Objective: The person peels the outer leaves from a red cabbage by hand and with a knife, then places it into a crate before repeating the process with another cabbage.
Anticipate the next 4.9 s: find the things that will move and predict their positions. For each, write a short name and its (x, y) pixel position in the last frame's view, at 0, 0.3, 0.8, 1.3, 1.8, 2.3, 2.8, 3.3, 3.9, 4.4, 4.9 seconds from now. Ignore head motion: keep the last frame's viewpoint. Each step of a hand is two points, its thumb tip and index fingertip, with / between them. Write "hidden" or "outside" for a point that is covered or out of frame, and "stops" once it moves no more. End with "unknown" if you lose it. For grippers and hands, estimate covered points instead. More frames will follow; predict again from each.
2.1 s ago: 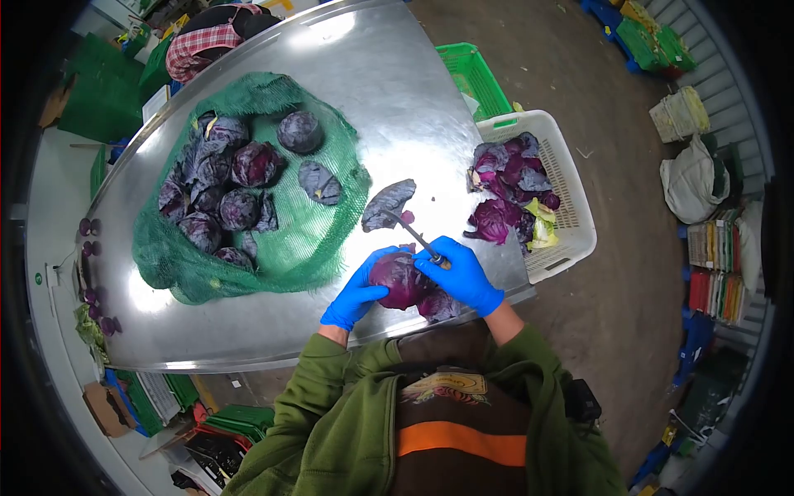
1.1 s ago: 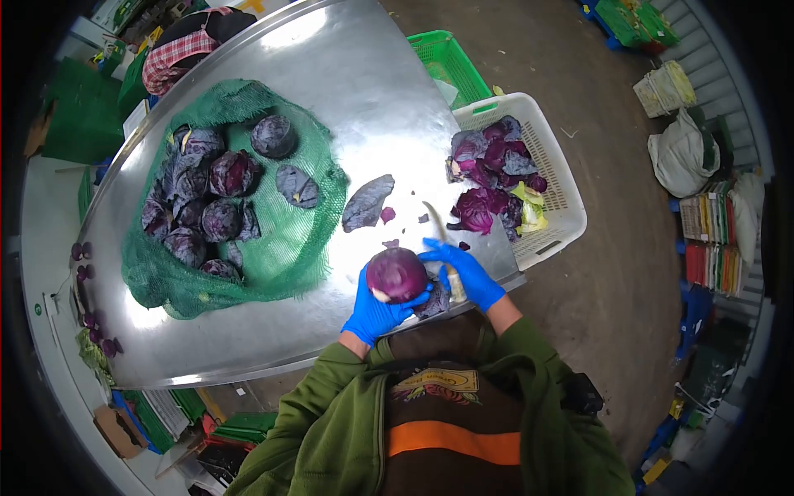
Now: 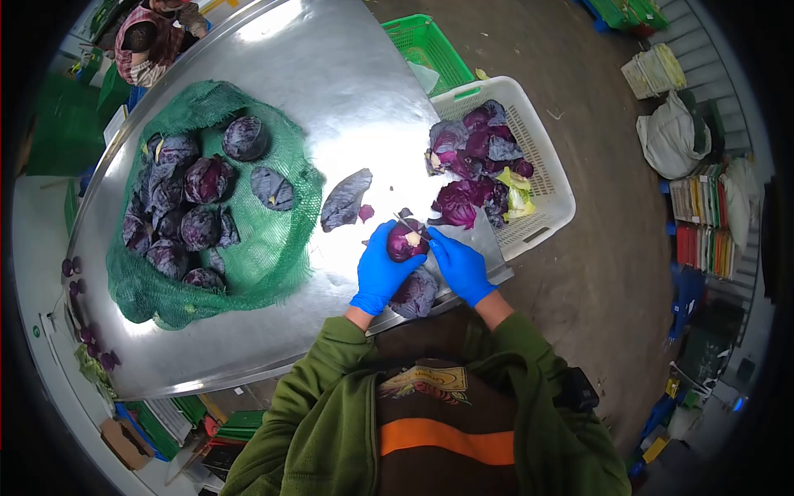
red cabbage: (407, 242) (411, 245) (402, 250) (398, 249) (394, 252) (380, 245) (378, 246) (382, 252) (389, 272) (341, 292) (285, 330)
curved knife: (418, 231) (425, 214) (471, 201) (413, 235) (451, 199) (417, 224) (419, 236) (420, 235) (418, 218) (448, 238) (367, 262)
left hand: (423, 258)/(392, 224) (423, 266)/(392, 229) (402, 261)/(383, 240) (407, 257)/(380, 232) (392, 266)/(374, 231) (385, 256)/(353, 224) (389, 257)/(349, 226) (388, 259)/(355, 230) (378, 272)/(361, 232) (314, 269)/(349, 246) (288, 293)/(311, 268)
right hand: (432, 246)/(432, 229) (423, 223)/(431, 210) (445, 208)/(459, 202) (415, 255)/(420, 254) (441, 221)/(443, 221) (396, 254)/(407, 247) (403, 255)/(404, 251) (404, 258)/(406, 253) (397, 256)/(404, 242) (428, 268)/(424, 260) (324, 312)/(332, 286)

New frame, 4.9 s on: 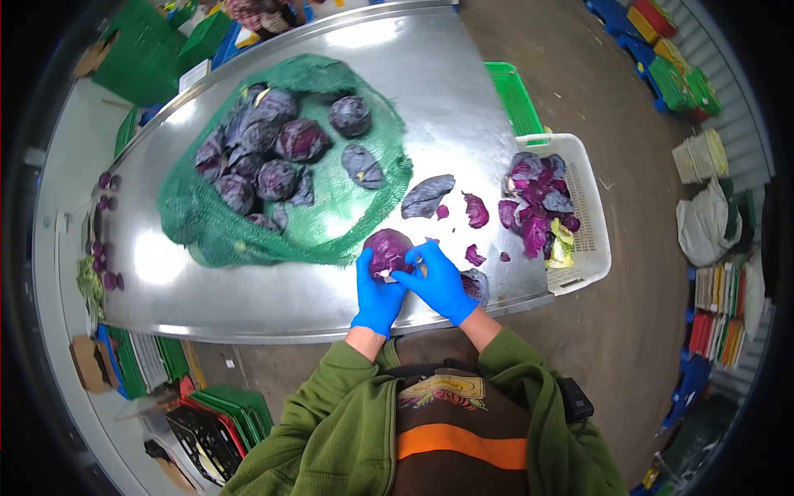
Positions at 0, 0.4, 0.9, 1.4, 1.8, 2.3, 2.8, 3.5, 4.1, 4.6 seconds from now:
red cabbage: (388, 254) (328, 278) (303, 301) (168, 291) (123, 251) hidden hidden hidden hidden hidden
red cabbage: (350, 115) (350, 115) (350, 115) (350, 115) (349, 117) (428, 204) (442, 254) (429, 270) (457, 262) (455, 264)
curved knife: (444, 245) (383, 247) (352, 273) (472, 238) (550, 213) (494, 223) (483, 267) (479, 252) (477, 240) (503, 236)
large cupped cabbage leaf: (473, 288) (473, 288) (473, 288) (520, 214) hidden hidden hidden hidden hidden hidden
bunch of purple and grey cabbage leaves: (531, 202) (531, 202) (531, 202) (538, 195) (549, 199) stops
left hand: (365, 251)/(388, 239) (342, 270)/(339, 264) (308, 291)/(322, 279) (195, 271)/(199, 260) (352, 123)/(320, 115) (444, 215)/(414, 175) (458, 271)/(432, 228) (434, 266)/(410, 251) (473, 268)/(450, 241) (466, 255)/(443, 244)
right hand: (394, 277)/(410, 255) (365, 282)/(377, 270) (351, 299)/(353, 295) (508, 226)/(512, 218) (539, 214)/(543, 211) (484, 241)/(486, 236) (480, 269)/(484, 268) (455, 273)/(458, 255) (480, 259)/(487, 254) (503, 244)/(503, 243)

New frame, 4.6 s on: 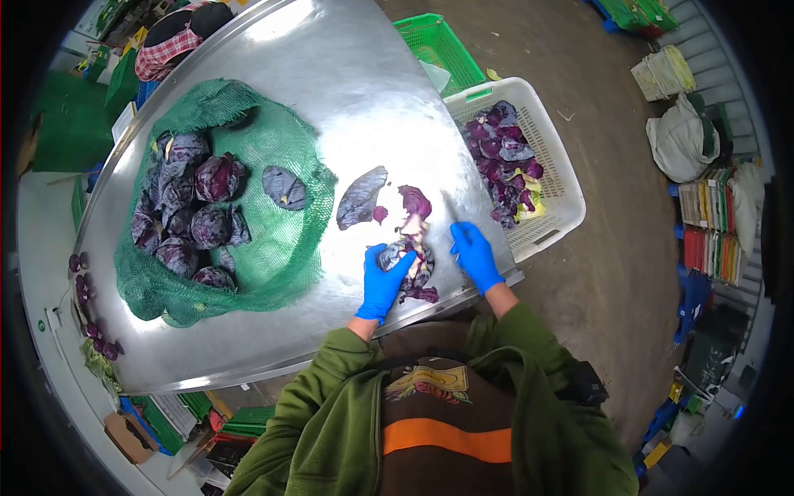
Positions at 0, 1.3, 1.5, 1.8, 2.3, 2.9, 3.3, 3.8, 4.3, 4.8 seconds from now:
red cabbage: (407, 263) (410, 262) (411, 260) (414, 260) (411, 263) (413, 256) (403, 250) (405, 244) (407, 248) (400, 249)
curved knife: (452, 223) (431, 245) (430, 241) (435, 232) (466, 222) (463, 232) (461, 238) (416, 235) (434, 225) (419, 232)
left hand: (412, 258)/(388, 248) (419, 258)/(395, 242) (421, 259)/(395, 241) (421, 258)/(396, 239) (414, 279)/(399, 241) (425, 277)/(399, 237) (425, 266)/(380, 233) (428, 261)/(388, 224) (423, 272)/(387, 229) (420, 265)/(377, 234)
right hand: (452, 233)/(454, 230) (442, 263)/(443, 248) (437, 257)/(441, 244) (439, 246)/(446, 240) (446, 230)/(463, 221) (442, 235)/(452, 238) (455, 232)/(463, 235) (429, 251)/(432, 236) (426, 236)/(428, 237) (437, 241)/(447, 223)

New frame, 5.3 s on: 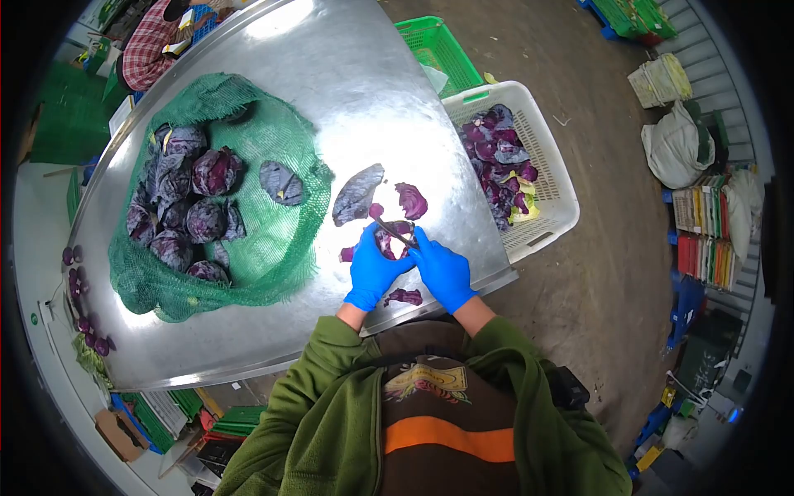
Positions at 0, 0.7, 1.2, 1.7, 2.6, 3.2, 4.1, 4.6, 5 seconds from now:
red cabbage: (395, 242) (392, 244) (398, 241) (400, 241) (392, 259) (380, 266) (369, 265) (362, 262) (371, 258)
curved knife: (399, 237) (427, 228) (420, 247) (453, 251) (407, 246) (411, 227) (433, 229) (413, 227) (399, 225)
left hand: (417, 258)/(383, 225) (414, 257)/(381, 230) (416, 257)/(378, 220) (416, 261)/(383, 220) (402, 282)/(382, 231) (397, 291)/(365, 246) (388, 283)/(355, 252) (377, 276)/(346, 247) (381, 264)/(357, 249)
right hand: (413, 254)/(416, 230) (417, 239)/(422, 235) (437, 264)/(441, 258) (456, 259)/(461, 261) (404, 257)/(399, 236) (399, 247)/(409, 242) (397, 242)/(411, 223) (431, 218)/(438, 216) (390, 255)/(403, 248)

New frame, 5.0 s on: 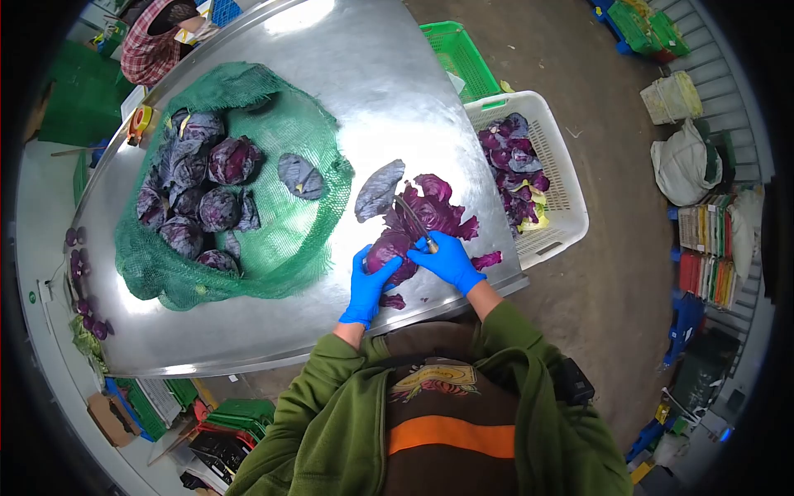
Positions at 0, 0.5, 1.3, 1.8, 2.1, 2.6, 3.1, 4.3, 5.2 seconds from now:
red cabbage: (388, 257) (381, 261) (398, 265) (391, 270) (400, 269) stops
curved knife: (418, 226) (415, 229) (412, 234) (412, 242) (418, 243) stops
left hand: (398, 263)/(373, 247) (393, 266)/(362, 242) (409, 281)/(382, 245) (407, 288)/(377, 250) (413, 291)/(388, 248) (418, 296)/(397, 255) (420, 297)/(394, 252) (416, 291)/(388, 248) (417, 295)/(386, 251)
right hand: (408, 255)/(420, 249) (405, 261)/(408, 258) (405, 242)/(419, 237) (407, 269)/(416, 251) (420, 264)/(431, 260) (417, 270)/(431, 252) (424, 270)/(432, 263) (419, 267)/(427, 265) (420, 275)/(428, 273)

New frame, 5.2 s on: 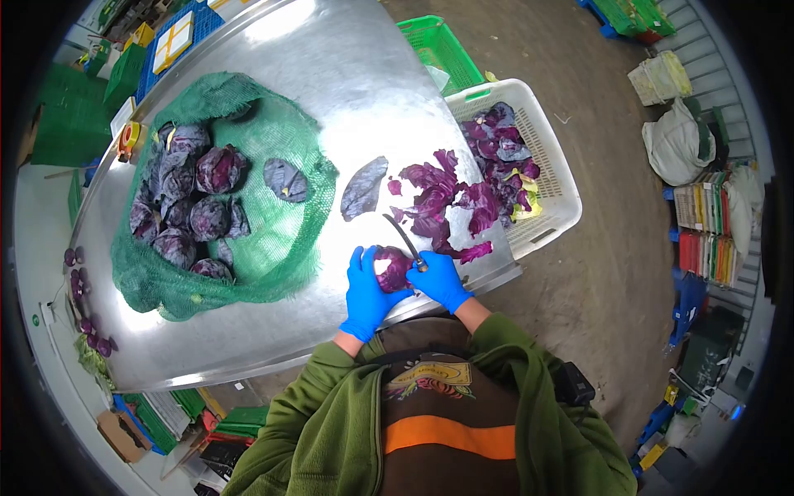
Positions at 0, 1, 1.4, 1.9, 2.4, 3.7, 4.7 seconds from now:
red cabbage: (390, 269) (314, 304) (290, 315) (292, 326) (310, 331) (89, 324) hidden
red cabbage: (221, 169) (221, 169) (221, 169) (221, 169) (221, 169) (227, 167) (343, 79)
curved knife: (407, 242) (347, 257) (293, 300) (305, 290) (319, 249) (493, 172) (457, 186)
left hand: (408, 291)/(373, 248) (295, 299)/(331, 286) (331, 316)/(319, 295) (322, 320)/(326, 304) (344, 326)/(344, 310) (220, 156)/(210, 180) (351, 87)/(317, 59)
right hand: (409, 270)/(418, 267) (349, 291)/(351, 273) (311, 321)/(305, 299) (315, 317)/(314, 307) (318, 293)/(318, 286) (480, 179)/(480, 176) (450, 192)/(446, 189)

